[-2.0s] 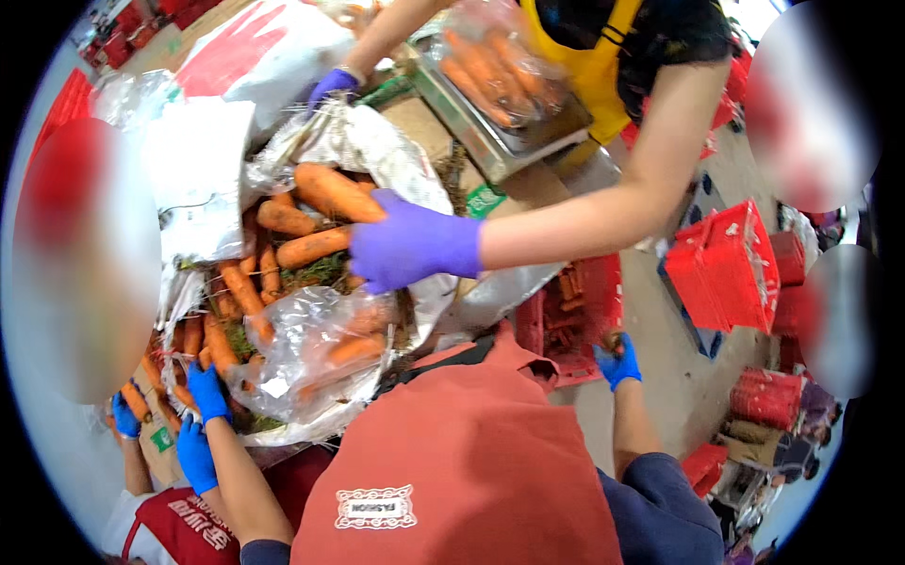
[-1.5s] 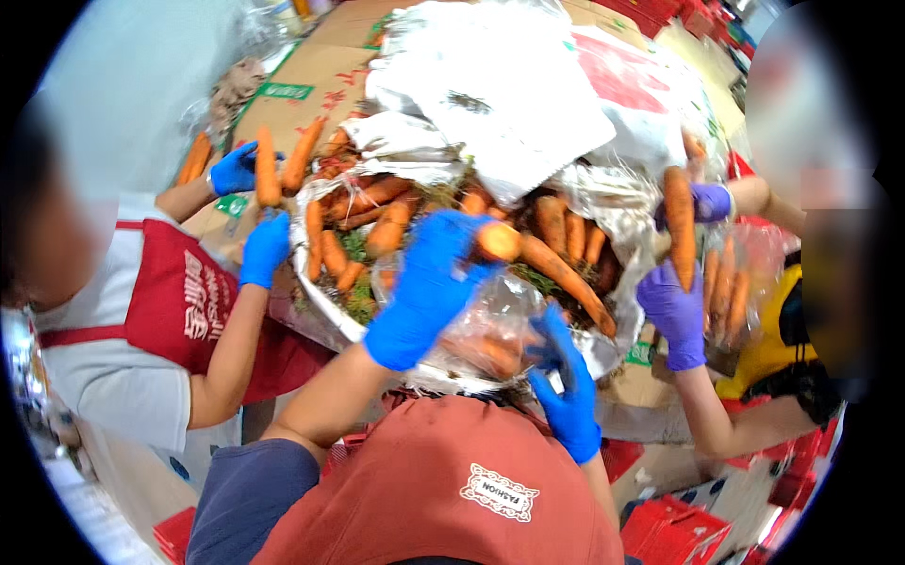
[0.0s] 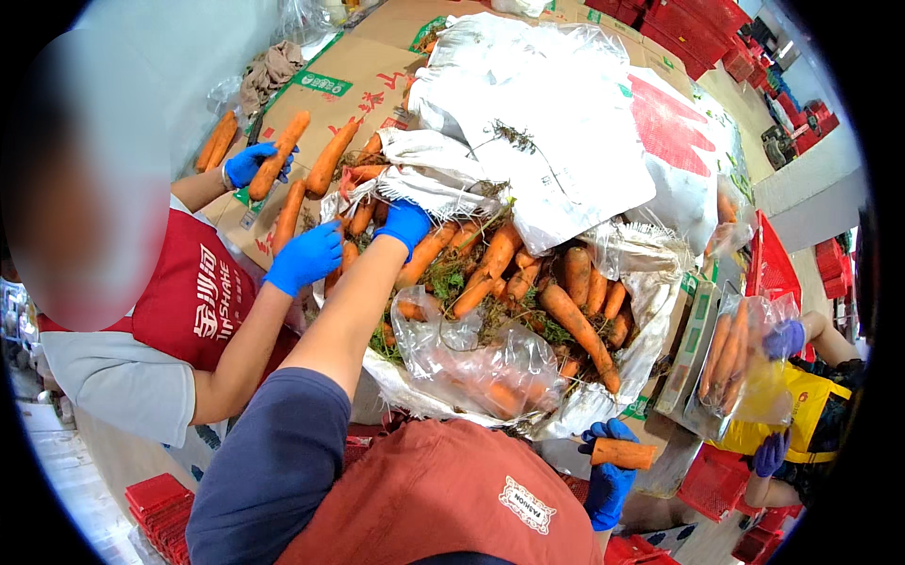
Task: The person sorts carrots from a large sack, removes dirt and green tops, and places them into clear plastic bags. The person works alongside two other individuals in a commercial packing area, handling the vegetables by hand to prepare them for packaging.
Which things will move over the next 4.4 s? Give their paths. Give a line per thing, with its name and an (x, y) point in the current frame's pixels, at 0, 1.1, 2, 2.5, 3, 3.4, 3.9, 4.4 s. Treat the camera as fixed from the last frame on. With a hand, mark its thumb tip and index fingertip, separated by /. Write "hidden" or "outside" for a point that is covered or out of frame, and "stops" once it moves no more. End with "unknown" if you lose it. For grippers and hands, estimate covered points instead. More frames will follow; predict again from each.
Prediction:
white woven sack: (502, 275) (502, 275) (502, 275) (495, 265) (461, 239) (454, 236) (471, 250) (500, 254)
broken carrot pieces: (622, 453) (646, 479) hidden hidden hidden hidden hidden hidden
short broken carrot: hidden hidden (366, 299) (363, 257) (372, 256) (382, 262) hidden hidden
left hand: (420, 211)/(423, 205) (469, 307)/(487, 280) (373, 308)/(350, 286) (376, 269)/(351, 237) (388, 277)/(358, 236) (397, 276)/(373, 247) (426, 152)/(415, 144) (420, 152)/(415, 151)
right hand: (601, 452)/(612, 423) (664, 502)/(677, 448) (558, 360)/(554, 336) (449, 168)/(434, 148) (435, 121)/(422, 108) (421, 197)/(426, 193) (452, 139)/(448, 136) (374, 285)/(371, 267)

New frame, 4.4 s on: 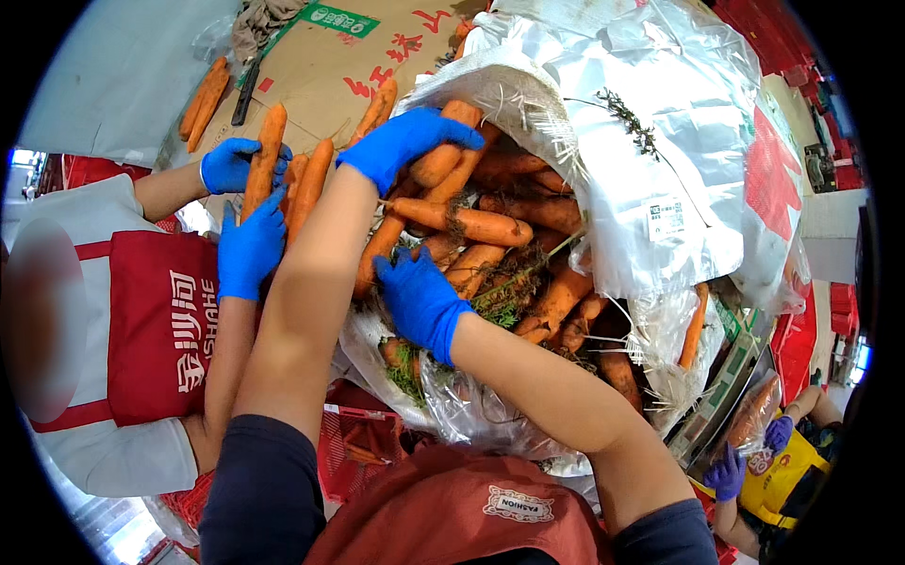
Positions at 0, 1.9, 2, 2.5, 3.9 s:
short broken carrot: hidden (621, 416) (603, 415) (556, 394) hidden
stubby thick carrot: (444, 144) (533, 279) (524, 287) (488, 290) (545, 528)
forked hand-shaped carrot: hidden (741, 480) (739, 500) (780, 415) (539, 558)
left hand: (474, 135)/(464, 126) (620, 395)/(649, 386) (607, 394)/(629, 380) (536, 371)/(571, 356) (631, 544)/(619, 531)
right hand: (397, 299)/(393, 274) (715, 510)/(735, 457) (728, 524)/(736, 480) (746, 429)/(778, 424) (540, 559)/(542, 543)

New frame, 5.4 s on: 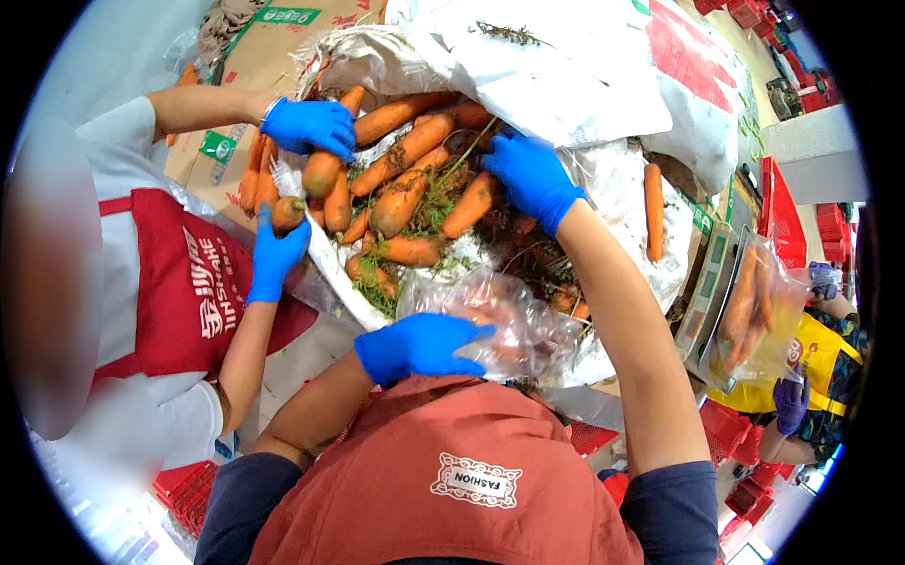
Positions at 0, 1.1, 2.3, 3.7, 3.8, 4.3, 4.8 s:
clear plastic bag of carrots: (488, 322) (485, 320) (485, 320) (485, 320) (479, 328) (471, 345) (482, 344)
large carrot with green stub: (471, 205) (490, 141) (654, 245) (669, 286) (644, 264) (520, 251) (403, 296)
left hand: (483, 362)/(497, 320) (397, 188)/(461, 213) (589, 150)/(570, 179) (428, 333)/(413, 268) (417, 355)/(412, 315) (394, 424)/(397, 419) (372, 400)/(362, 400)
right hand: (506, 176)/(485, 157) (662, 108)/(661, 55) (622, 339)/(610, 322) (589, 369)/(585, 346) (548, 375)/(538, 340) (518, 323)/(518, 284) (463, 334)/(463, 308)

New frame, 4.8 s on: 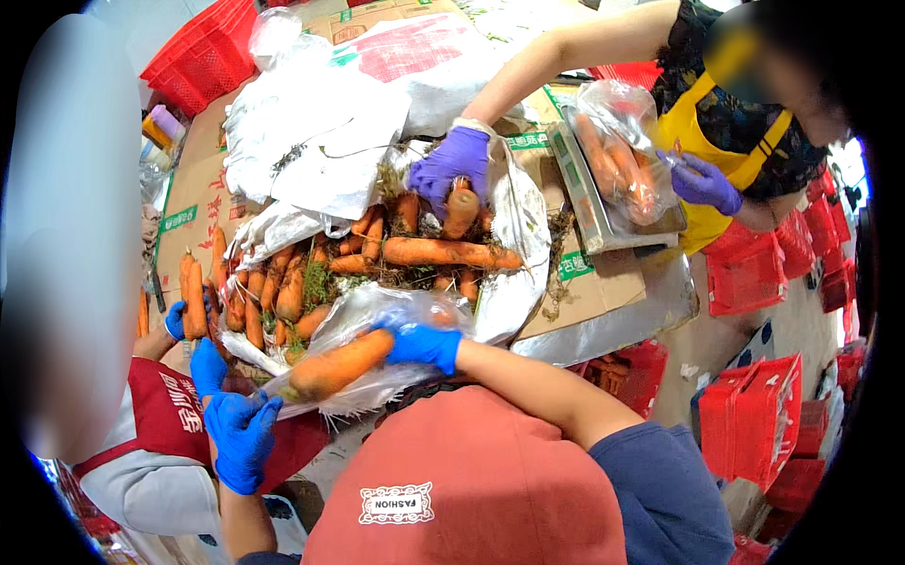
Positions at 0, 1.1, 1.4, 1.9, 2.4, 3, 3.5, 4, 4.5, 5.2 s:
clear plastic bag of carrots: (371, 346) (585, 322) (575, 316) (607, 307) (600, 311) (578, 327) (556, 323) stops
large carrot with green stub: (339, 364) (584, 310) (565, 297) (587, 287) hidden hidden hidden hidden hidden hidden
long dirt-streaked carrot: (450, 254) (450, 254) (450, 254) (450, 254) (450, 254) (446, 297) (418, 303) (363, 312) (392, 285) (401, 296)
left hand: (280, 404)/(272, 405) (536, 388)/(545, 341) (553, 387)/(553, 325) (580, 361)/(585, 290) (590, 375)/(607, 311) (413, 326)/(406, 275) (400, 335)/(380, 300) (319, 385)/(277, 347) (364, 348)/(307, 305) (380, 357)/(317, 294)
right hand: (375, 356)/(367, 339) (626, 306)/(625, 299) (598, 286)/(595, 262) (652, 289)/(644, 270) (569, 313)/(563, 293) (587, 328)/(578, 292) (493, 300)/(461, 263) (471, 241)/(442, 197) (485, 194)/(458, 184) (491, 232)/(471, 215)

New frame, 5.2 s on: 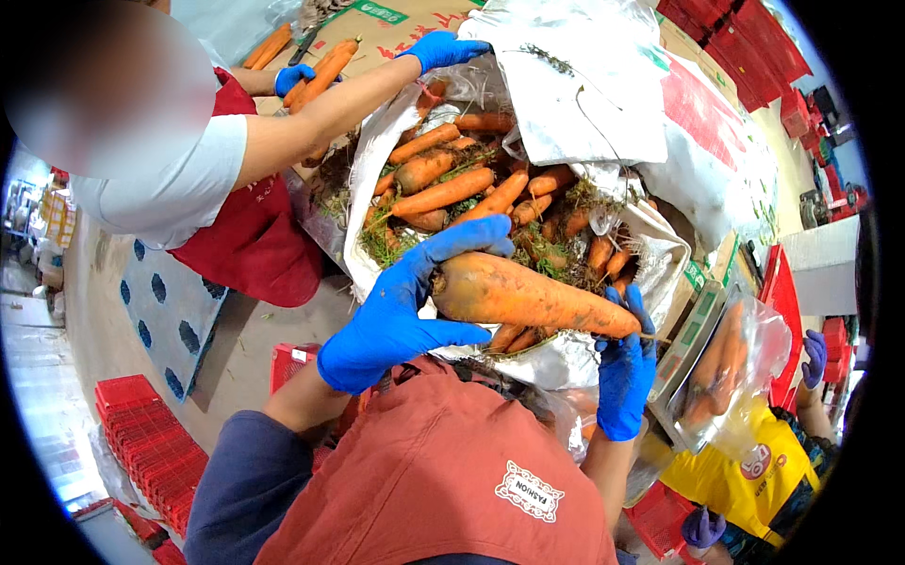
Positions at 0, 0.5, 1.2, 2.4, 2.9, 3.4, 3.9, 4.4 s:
clear plastic bag of carrots: (573, 420) (573, 420) (573, 420) (573, 420) (573, 420) (573, 420) (573, 420) (600, 445)
long dirt-streaked carrot: (532, 298) (546, 293) (548, 297) (544, 312) (560, 312) (544, 326) (578, 345) (589, 451)
left hand: (487, 350)/(493, 235) (479, 329)/(478, 221) (457, 280)/(459, 193) (441, 293)/(448, 183) (444, 271)/(463, 222) (426, 241)/(466, 268) (499, 289)/(514, 315) (532, 465)/(553, 468)
right hand: (636, 332)/(631, 296) (637, 345)/(648, 297) (656, 381)/(670, 337) (646, 361)/(680, 305) (645, 366)/(664, 319) (652, 360)/(654, 340) (585, 381)/(608, 316) (595, 467)/(605, 451)

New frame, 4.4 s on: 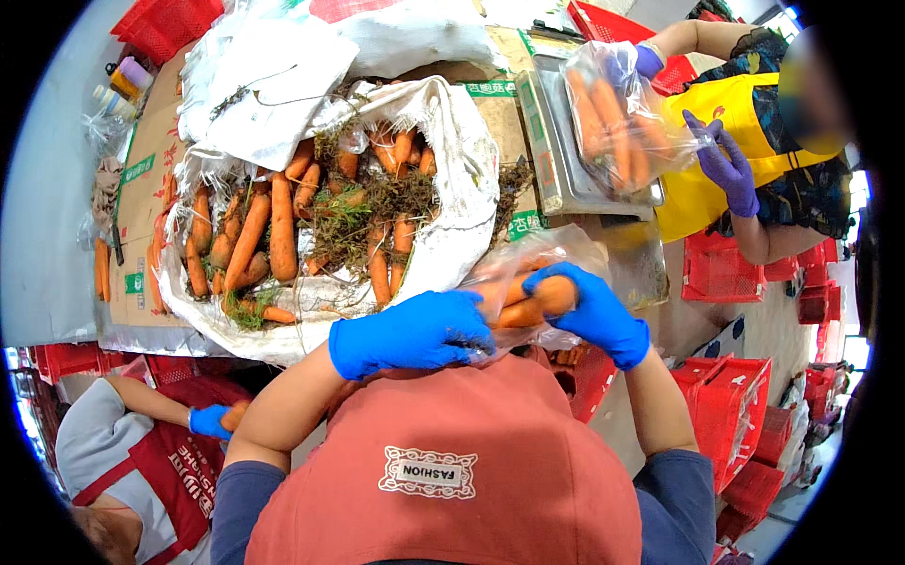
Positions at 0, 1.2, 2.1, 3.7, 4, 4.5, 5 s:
clear plastic bag of carrots: (534, 287) (518, 282) (473, 244) (553, 293) (552, 309) (556, 304) (553, 295)
long dirt-streaked carrot: (537, 299) (491, 286) hidden hidden hidden hidden hidden
carrot with thin root tail: (283, 227) (284, 211) (291, 204) (563, 291) (567, 321) (618, 300) (556, 329)
left hand: (472, 362)/(496, 347) (309, 243)/(278, 236) (292, 219)/(262, 174) (484, 372)/(505, 336) (479, 379)/(487, 381) (457, 350)/(475, 342) (543, 375)/(558, 286)
right hand: (554, 307)/(547, 287) (528, 288)/(506, 265) (385, 273)/(377, 222) (617, 332)/(581, 279) (622, 334)/(593, 295) (662, 330)/(636, 287) (597, 342)/(570, 306)

